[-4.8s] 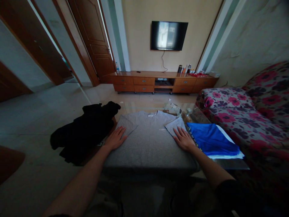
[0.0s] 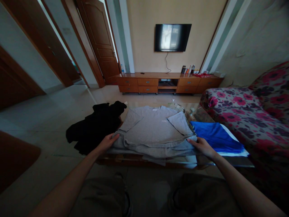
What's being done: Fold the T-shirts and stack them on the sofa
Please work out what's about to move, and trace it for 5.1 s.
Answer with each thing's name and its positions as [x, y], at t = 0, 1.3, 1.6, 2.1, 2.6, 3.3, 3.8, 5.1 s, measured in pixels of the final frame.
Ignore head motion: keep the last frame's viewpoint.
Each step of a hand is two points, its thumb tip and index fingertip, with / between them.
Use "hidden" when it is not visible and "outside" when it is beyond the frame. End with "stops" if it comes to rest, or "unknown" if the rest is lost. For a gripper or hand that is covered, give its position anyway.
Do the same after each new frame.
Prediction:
grey T-shirt: [154, 133] [154, 147] [154, 139] [154, 133] stops
left hand: [119, 135]/[121, 134] [80, 145]/[81, 148] [108, 132]/[110, 132] [119, 126]/[118, 127] [120, 127]/[119, 124] [147, 131]/[148, 129] [146, 131]/[148, 130] [153, 137]/[153, 131]

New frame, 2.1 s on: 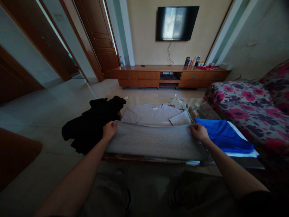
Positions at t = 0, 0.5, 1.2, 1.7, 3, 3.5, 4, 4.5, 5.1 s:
left hand: [117, 123]/[117, 124] [119, 125]/[118, 121] [147, 129]/[148, 127] [146, 129]/[149, 128] [154, 136]/[154, 129] [136, 134]/[137, 126] [134, 130]/[135, 126] [154, 146]/[155, 134] [124, 139]/[121, 128]
right hand: [191, 126]/[191, 125] [189, 127]/[190, 121] [166, 130]/[165, 127] [166, 132]/[164, 126] [158, 135]/[159, 127] [174, 132]/[181, 124] [179, 128]/[182, 122] [154, 142]/[155, 132] [181, 141]/[183, 131]

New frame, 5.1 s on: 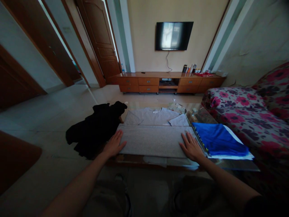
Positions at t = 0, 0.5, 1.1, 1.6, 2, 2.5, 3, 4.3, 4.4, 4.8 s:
left hand: [125, 142]/[123, 132] [121, 146]/[120, 138] [119, 132]/[116, 127] [118, 132]/[118, 132] [113, 126]/[113, 125] [122, 131]/[123, 128] [137, 136]/[137, 129] [124, 146]/[124, 135] [124, 148]/[124, 136] [122, 143]/[122, 135]
right hand: [180, 144]/[181, 134] [183, 148]/[184, 139] [189, 135]/[190, 129] [193, 134]/[195, 129] [196, 133]/[193, 132] [192, 134]/[190, 130] [173, 137]/[173, 130] [186, 151]/[184, 139] [186, 152]/[184, 140] [199, 137]/[195, 136]

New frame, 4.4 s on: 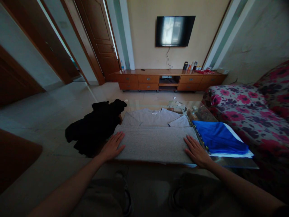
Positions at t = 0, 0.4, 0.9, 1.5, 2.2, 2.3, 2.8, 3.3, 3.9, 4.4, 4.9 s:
left hand: [124, 146]/[125, 134] [122, 141]/[122, 133] [122, 140]/[122, 132] [123, 140]/[122, 132] [122, 140]/[122, 132] [122, 140]/[122, 132] [122, 131]/[123, 135] [120, 144]/[114, 153] [127, 123]/[127, 126] [129, 116]/[127, 113] [131, 112]/[130, 110]
right hand: [186, 150]/[184, 138] [200, 135]/[195, 134] [202, 158]/[206, 161] [205, 164]/[204, 162] [204, 160]/[209, 166] [204, 160]/[209, 166] [196, 143]/[200, 154] [195, 147]/[200, 158] [185, 125]/[185, 124] [183, 118]/[184, 115] [180, 114]/[181, 113]

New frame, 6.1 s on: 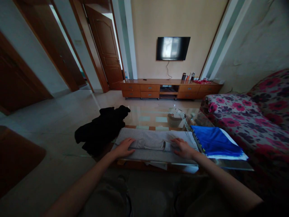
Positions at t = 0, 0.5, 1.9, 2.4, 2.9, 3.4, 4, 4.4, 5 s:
left hand: [133, 150]/[135, 141] [132, 155]/[135, 154] [131, 130]/[132, 128] [132, 126]/[132, 127] [148, 138]/[149, 130] [158, 137]/[157, 129] [157, 138]/[158, 129] [146, 133]/[145, 126] [135, 131]/[130, 125]
right hand: [176, 151]/[172, 142] [178, 159]/[173, 157] [186, 133]/[185, 132] [185, 130]/[185, 131] [169, 138]/[168, 131] [158, 135]/[160, 129] [154, 134]/[156, 127] [166, 134]/[168, 128] [178, 132]/[183, 128]

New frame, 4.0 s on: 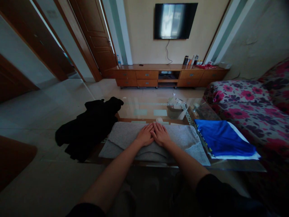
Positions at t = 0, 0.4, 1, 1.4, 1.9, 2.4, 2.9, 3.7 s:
left hand: [155, 136]/[156, 125] [142, 131]/[141, 122] [129, 129]/[123, 121] [131, 134]/[133, 126] [139, 145]/[142, 133] [151, 152]/[153, 138] [130, 135]/[129, 127] [122, 132]/[115, 126]
right hand: [152, 132]/[154, 124] [166, 131]/[169, 123] [180, 129]/[186, 123] [174, 134]/[179, 125] [166, 142]/[168, 130] [158, 147]/[161, 134] [179, 135]/[182, 127] [180, 134]/[185, 127]

